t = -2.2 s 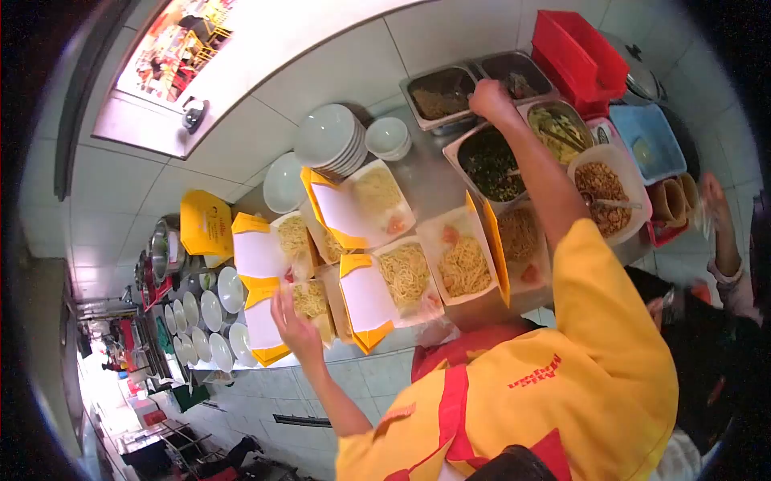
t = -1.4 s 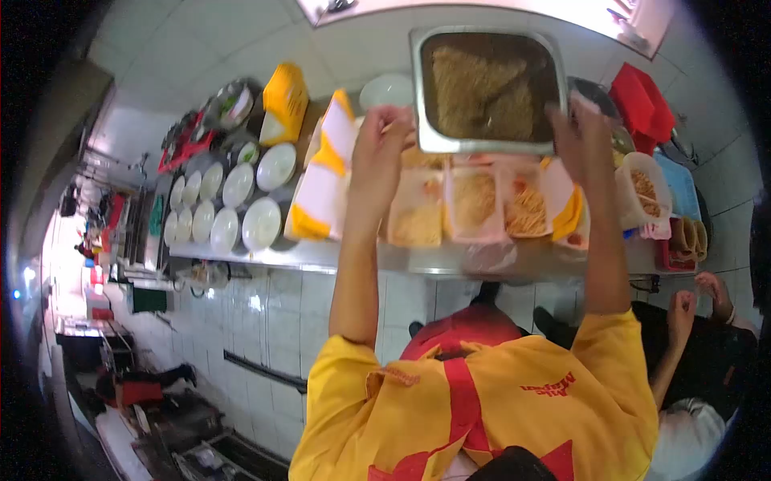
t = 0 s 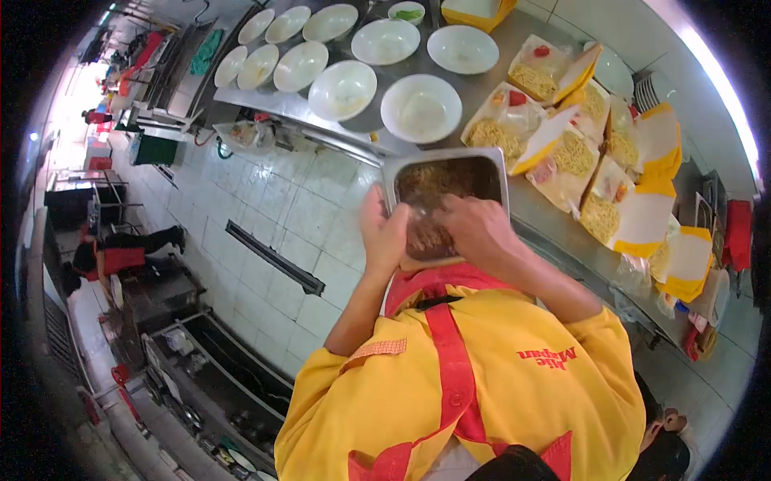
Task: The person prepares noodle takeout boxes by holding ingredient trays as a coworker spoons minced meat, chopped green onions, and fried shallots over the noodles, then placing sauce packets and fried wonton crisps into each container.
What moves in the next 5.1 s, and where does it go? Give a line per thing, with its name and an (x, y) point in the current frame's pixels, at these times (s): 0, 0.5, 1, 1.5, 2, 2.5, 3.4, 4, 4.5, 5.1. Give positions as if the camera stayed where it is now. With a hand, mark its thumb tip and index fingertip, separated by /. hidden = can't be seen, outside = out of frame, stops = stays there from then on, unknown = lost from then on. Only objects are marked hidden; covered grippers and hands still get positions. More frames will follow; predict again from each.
steel tray of minced meat: (446, 202) (448, 88) (430, 51) (409, 43) (474, 32) (446, 25) (462, 24) (450, 24) (428, 163) (483, 260)
metal meat spoon: (424, 213) (437, 120) (485, 79) (497, 137) (456, 60) (554, 34) (494, 28) (543, 40) (441, 183) (610, 164)
left hand: (407, 207)/(405, 195) (411, 89)/(424, 55) (406, 39)/(410, 30) (381, 29)/(384, 21) (445, 29)/(443, 23) (414, 11)/(414, 6) (436, 15)/(439, 4) (422, 15)/(426, 5) (394, 169)/(393, 157) (448, 264)/(446, 259)
right hand: (449, 220)/(448, 216) (450, 129)/(452, 126) (480, 105)/(473, 106) (485, 161)/(495, 154) (464, 71)/(467, 70) (547, 58)/(547, 57) (503, 52)/(498, 51) (534, 69)/(535, 73) (464, 189)/(459, 190) (605, 198)/(602, 190)

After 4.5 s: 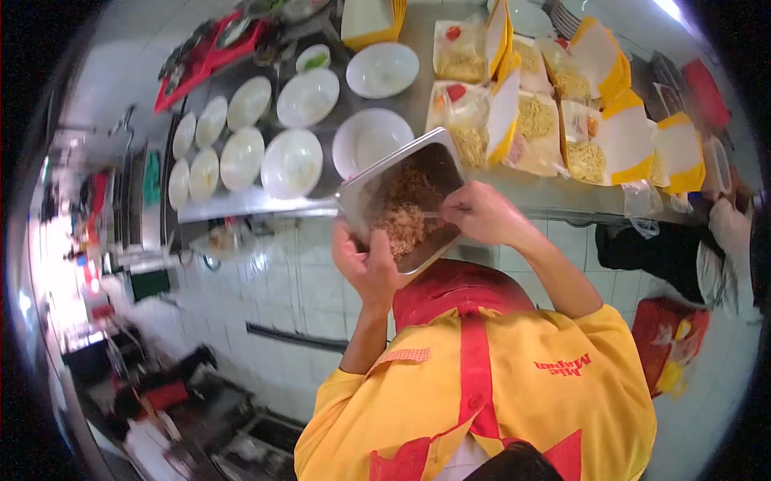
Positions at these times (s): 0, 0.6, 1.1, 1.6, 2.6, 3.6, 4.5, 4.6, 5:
steel tray of minced meat: (406, 204) (504, 268) (544, 227) (591, 129) (557, 177) (596, 122) (589, 128) (598, 132) (589, 144)
metal meat spoon: (428, 215) (570, 109) (601, 131) (579, 150) (537, 30) (589, 148) (603, 129) (594, 152) (625, 140)
left hand: (377, 229)/(371, 218) (471, 288)/(467, 285) (516, 236)/(512, 212) (570, 147)/(567, 131) (526, 190)/(522, 175) (573, 130)/(574, 113) (566, 137)/(563, 114) (571, 142)/(570, 124) (561, 144)/(561, 124)
right hand: (452, 211)/(448, 214) (585, 146)/(577, 139) (623, 153)/(617, 151) (597, 158)/(590, 160) (550, 56)/(545, 53) (602, 152)/(595, 152) (622, 154)/(621, 148) (601, 172)/(602, 168) (644, 162)/(637, 171)

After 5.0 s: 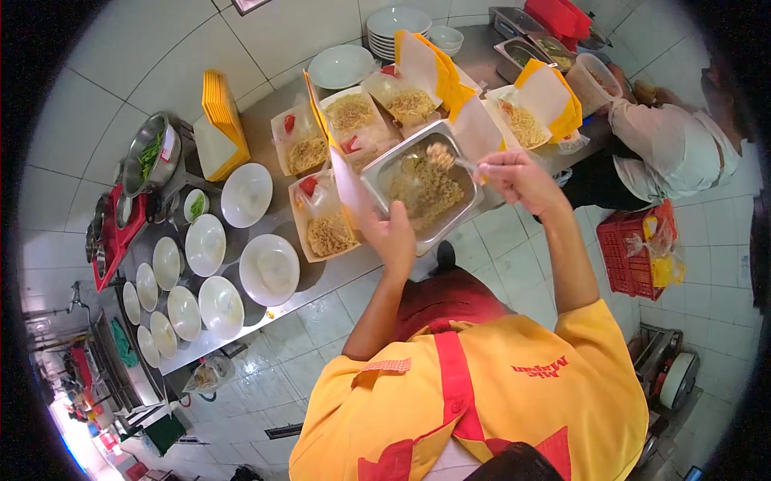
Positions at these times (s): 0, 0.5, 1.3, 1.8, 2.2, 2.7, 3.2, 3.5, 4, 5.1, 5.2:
steel tray of minced meat: (422, 186) (412, 248) (452, 217) (459, 254) (440, 289) (531, 250) (550, 201) (548, 211) (554, 203) (540, 150) (536, 149)
metal meat spoon: (454, 160) (480, 159) (457, 203) (472, 228) (480, 160) (518, 182) (553, 205) (523, 116) (516, 106) (536, 62) (482, 50)
left hand: (395, 204)/(385, 187) (388, 279)/(376, 269) (445, 249)/(438, 247) (452, 287)/(444, 286) (432, 316)/(427, 315) (508, 262)/(494, 237) (531, 221)/(524, 207) (535, 235)/(532, 229) (543, 226)/(538, 215) (521, 165)/(514, 155) (522, 167)/(511, 154)
right hand: (483, 168)/(479, 181) (487, 189)/(483, 181) (487, 195)/(480, 198) (498, 221)/(492, 225) (497, 188)/(490, 180) (549, 252)/(549, 249) (568, 199)/(565, 206) (542, 128)/(535, 130) (536, 115)/(535, 122) (555, 71)/(553, 81) (500, 60)/(495, 64)

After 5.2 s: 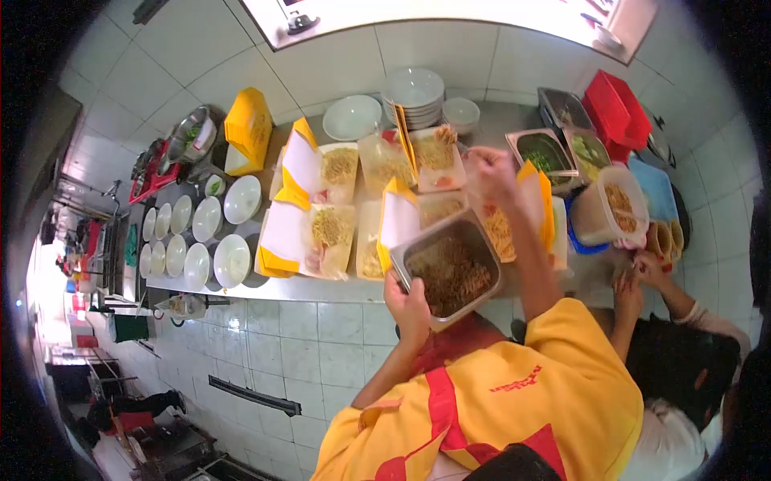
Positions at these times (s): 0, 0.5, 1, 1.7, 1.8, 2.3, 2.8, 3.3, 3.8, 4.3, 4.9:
steel tray of minced meat: (447, 269) (452, 271) (466, 280) (437, 299) (437, 304) (460, 312) (453, 304) (467, 321) (547, 323) (523, 307) (492, 323)
metal meat spoon: (455, 141) (454, 141) (476, 177) (508, 237) (518, 227) (515, 242) (511, 259) (516, 249) (528, 283) (540, 319) (567, 211)
left hand: (417, 282)/(410, 266) (421, 282)/(417, 269) (441, 288)/(434, 253) (408, 305)/(405, 291) (407, 309)/(404, 295) (435, 318)/(432, 290) (424, 315)/(422, 299) (441, 333)/(441, 317) (527, 327)/(542, 299) (499, 307)/(502, 288) (460, 329)/(461, 321)
right hand: (472, 157)/(469, 159) (464, 150)/(462, 156) (469, 312)/(465, 310) (518, 259)/(517, 254) (516, 258)/(516, 254) (497, 333)/(495, 332) (525, 289)/(518, 291) (531, 270)/(528, 270) (529, 352)/(531, 348) (562, 332)/(555, 338) (580, 243)/(578, 238)

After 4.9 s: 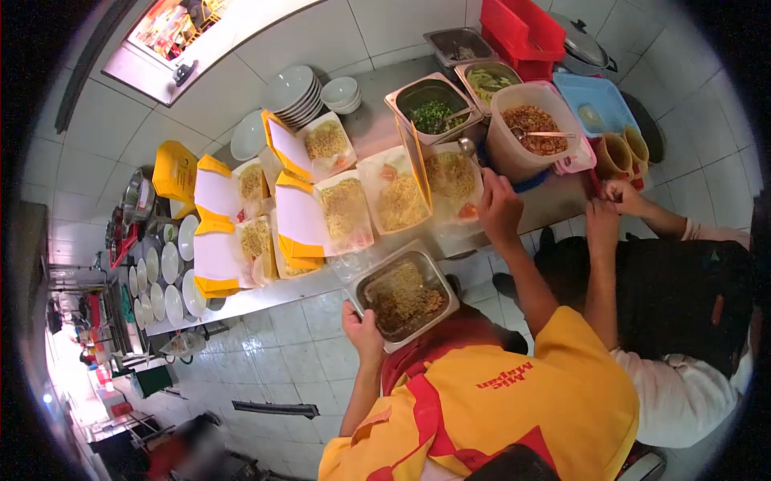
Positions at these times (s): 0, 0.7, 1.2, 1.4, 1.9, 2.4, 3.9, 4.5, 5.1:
steel tray of minced meat: (402, 296) (371, 325) (351, 216) (331, 48) (390, 52) hidden (402, 67) stops
metal meat spoon: (470, 153) (465, 159) (370, 247) (343, 36) (392, 48) hidden (398, 62) stops
steel tray of chopped green onions: (434, 108) (434, 108) (434, 108) (430, 105) (447, 97) (420, 64) (439, 264) (406, 305) (369, 310)
metal green onion spoon: (458, 115) (458, 115) (458, 115) (458, 115) (457, 87) (419, 64) (467, 278) (474, 166) (475, 178)
left hand: (369, 308)/(365, 301) (339, 338)/(334, 336) (286, 194)/(286, 187) (282, 72)/(275, 74) (378, 70)/(378, 69) (328, 113)/(359, 92) (410, 287)/(408, 279) (376, 330)/(379, 323) (330, 325)/(333, 320)
right hand: (486, 183)/(485, 178) (486, 188)/(481, 176) (436, 137)/(447, 143) (449, 116)/(463, 139) (455, 98)/(464, 114) (489, 84)/(476, 95) (482, 278)/(481, 273) (481, 178)/(480, 175) (479, 183)/(482, 181)

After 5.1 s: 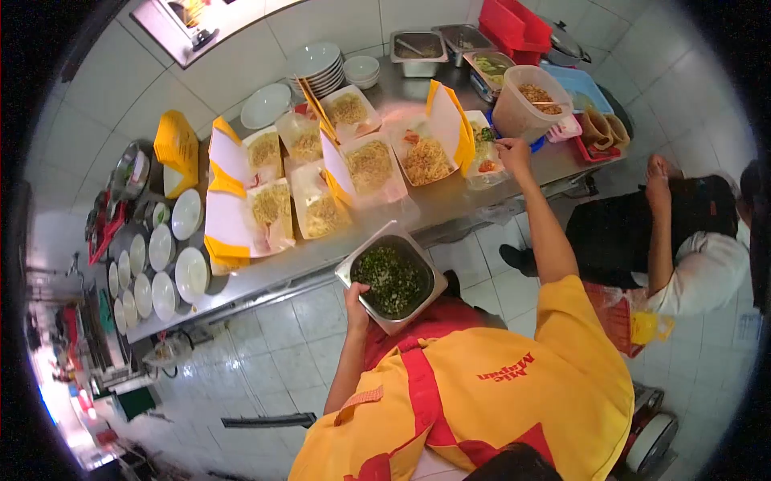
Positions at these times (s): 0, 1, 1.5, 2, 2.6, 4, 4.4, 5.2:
steel tray of chopped green onions: (392, 277) (356, 289) (349, 287) (360, 278) (313, 292) (290, 294) (294, 271) (267, 233)
metal green onion spoon: (492, 138) (439, 158) (378, 144) (369, 241) (316, 236) (354, 90) (352, 92) hidden
left hand: (359, 288)/(361, 284) (329, 285)/(335, 279) (318, 289)/(326, 284) (331, 276)/(338, 273) (289, 298)/(292, 286) (257, 317)/(260, 308) (261, 295)/(263, 282) (250, 243)/(245, 226)
right hand: (496, 142)/(498, 141) (444, 167)/(441, 170) (389, 163)/(385, 158) (388, 237)/(386, 238) (336, 251)/(336, 253) (361, 101)/(361, 98) (360, 100)/(360, 98) (289, 262)/(290, 263)

